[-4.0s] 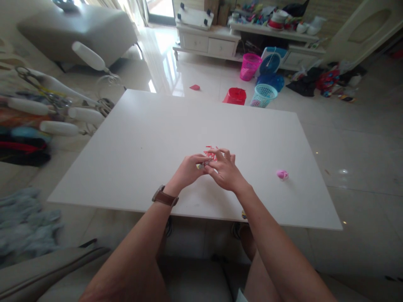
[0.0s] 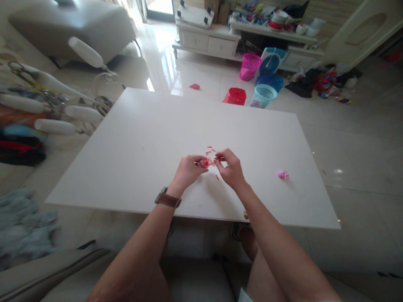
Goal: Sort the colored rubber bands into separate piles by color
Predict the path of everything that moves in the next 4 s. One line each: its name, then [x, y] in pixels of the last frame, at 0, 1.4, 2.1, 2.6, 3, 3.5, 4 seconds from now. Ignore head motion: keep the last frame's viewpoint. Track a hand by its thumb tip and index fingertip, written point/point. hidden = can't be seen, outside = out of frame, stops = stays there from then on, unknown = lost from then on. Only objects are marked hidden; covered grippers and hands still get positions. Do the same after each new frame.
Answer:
clear bottle of colored pieces: [203, 163] [204, 167] [194, 156] [195, 156] [195, 156] [195, 156] [192, 157]
left hand: [208, 170]/[209, 162] [206, 170]/[214, 166] [201, 162]/[200, 153] [202, 162]/[201, 153] [202, 162]/[201, 153] [202, 161]/[201, 153] [198, 163]/[198, 154]
right hand: [216, 160]/[214, 159] [204, 172]/[206, 172] [233, 173]/[235, 168] [235, 171]/[231, 168] [217, 176]/[215, 174] [219, 165]/[217, 165] [215, 164]/[213, 166]

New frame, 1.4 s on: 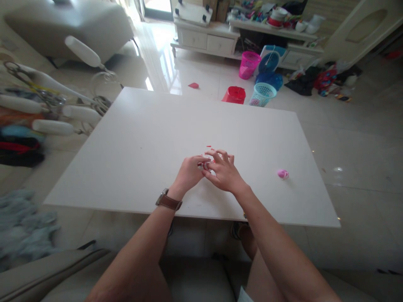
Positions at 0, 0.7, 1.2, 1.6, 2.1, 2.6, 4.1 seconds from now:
clear bottle of colored pieces: [203, 166] [193, 156] [194, 155] [194, 155] [194, 155] [191, 157] [199, 165]
left hand: [205, 170]/[213, 165] [200, 161]/[199, 153] [201, 161]/[200, 153] [201, 161]/[200, 153] [201, 161]/[200, 153] [197, 163]/[197, 153] [204, 170]/[207, 167]
right hand: [203, 171]/[205, 171] [233, 172]/[235, 168] [234, 170]/[231, 167] [217, 175]/[214, 174] [218, 164]/[216, 165] [214, 163]/[212, 165] [204, 164]/[201, 168]

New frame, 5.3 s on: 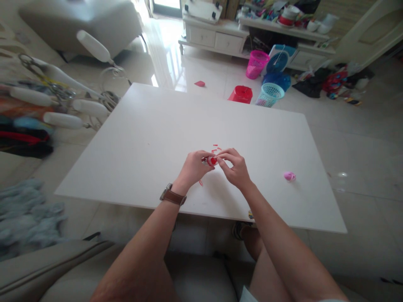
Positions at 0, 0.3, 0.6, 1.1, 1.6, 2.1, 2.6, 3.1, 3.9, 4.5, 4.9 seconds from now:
clear bottle of colored pieces: [210, 160] [201, 153] [194, 150] [190, 148] [187, 148] [190, 149] [188, 147] [187, 149] [192, 149] [197, 150] [199, 153]
bunch of small red bands: [216, 149] [216, 149] [216, 149] [211, 153] [209, 160] [210, 163] [210, 163] [208, 163] [210, 173] [209, 174] [216, 159]
left hand: [215, 167]/[218, 159] [208, 158]/[207, 151] [200, 152]/[198, 144] [196, 151]/[193, 143] [194, 151]/[192, 143] [196, 151]/[193, 143] [194, 150]/[192, 142] [194, 151]/[191, 142] [198, 151]/[195, 143] [203, 153]/[201, 145] [203, 159]/[204, 150]
right hand: [218, 159]/[213, 161] [221, 160]/[217, 159] [212, 171]/[209, 171] [212, 162]/[217, 144] [217, 163]/[213, 160] [226, 158]/[221, 155] [224, 159]/[221, 154] [210, 156]/[209, 149] [216, 168]/[213, 168] [209, 176]/[207, 179] [215, 160]/[216, 160]

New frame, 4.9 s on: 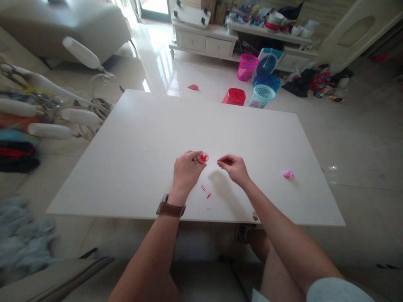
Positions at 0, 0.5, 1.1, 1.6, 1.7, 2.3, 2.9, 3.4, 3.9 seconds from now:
clear bottle of colored pieces: [201, 159] [208, 165] [205, 166] [208, 166] [208, 166] [208, 167] [194, 155] stops
bunch of small red bands: [219, 164] [214, 164] [210, 166] [213, 165] [214, 165] hidden hidden hidden [202, 186]
left hand: [205, 164]/[206, 155] [211, 168]/[215, 166] [207, 170]/[212, 167] [213, 169]/[216, 165] [213, 169]/[216, 164] [208, 170]/[214, 170] [201, 158]/[199, 151] stops
right hand: [217, 164]/[217, 164] [213, 164]/[212, 166] [213, 169]/[206, 170] [213, 166]/[213, 165] [214, 165]/[212, 165] [212, 172]/[208, 168] [215, 171]/[210, 169] [205, 170]/[203, 171] [203, 188]/[204, 188]

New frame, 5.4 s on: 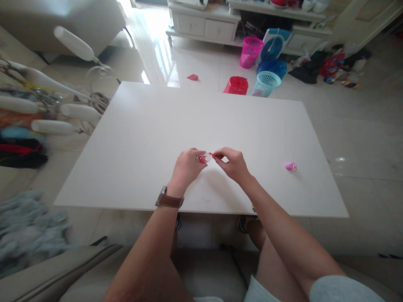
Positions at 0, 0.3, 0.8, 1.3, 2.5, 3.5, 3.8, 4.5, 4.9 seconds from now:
clear bottle of colored pieces: [202, 159] [204, 160] [209, 164] [215, 163] [226, 166] [224, 164] [224, 166] [227, 162] [226, 146]
pink bottle cap: [291, 167] [291, 167] [291, 167] [291, 167] [246, 167] [244, 165] [238, 165] [229, 145] [229, 134]
left hand: [205, 164]/[209, 157] [210, 165]/[214, 160] [216, 164]/[217, 158] [222, 161]/[216, 155] [235, 171]/[228, 162] [236, 168]/[224, 160] [233, 170]/[225, 163] [228, 151]/[222, 148] [217, 153]/[216, 147]
right hand: [215, 157]/[212, 160] [211, 160]/[208, 164] [221, 160]/[216, 157] [265, 159]/[265, 154] [241, 171]/[239, 160] [236, 168]/[231, 157] [234, 152]/[235, 167] [229, 163]/[230, 153] [222, 154]/[225, 148]

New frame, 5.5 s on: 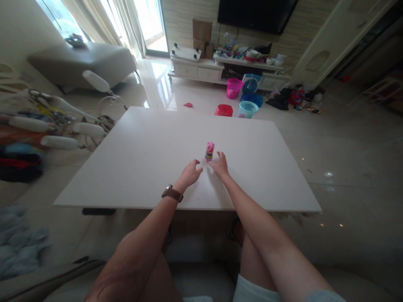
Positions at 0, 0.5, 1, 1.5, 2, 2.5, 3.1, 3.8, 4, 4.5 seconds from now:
clear bottle of colored pieces: [209, 153] [209, 153] [209, 153] [209, 153] [209, 153] [205, 165] [216, 184] [198, 183] [196, 179] [182, 161]
pink bottle cap: [210, 146] [210, 146] [210, 146] [210, 146] [210, 146] [217, 159] [230, 178] [219, 165] [228, 154] [207, 167]
left hand: [201, 169]/[201, 164] [221, 206]/[222, 201] [228, 232]/[231, 222] [213, 218]/[215, 211] [198, 173]/[201, 172] [209, 178]/[206, 167] [221, 193]/[217, 190] [211, 171]/[211, 181] [205, 165]/[210, 175] [185, 158]/[181, 157]
right hand: [209, 161]/[215, 152] [219, 201]/[214, 199] [226, 227]/[221, 215] [223, 232]/[216, 217] [224, 173]/[220, 164] [210, 159]/[215, 160] [224, 175]/[225, 177] [219, 168]/[214, 161] [223, 159]/[222, 151] [208, 170]/[205, 166]

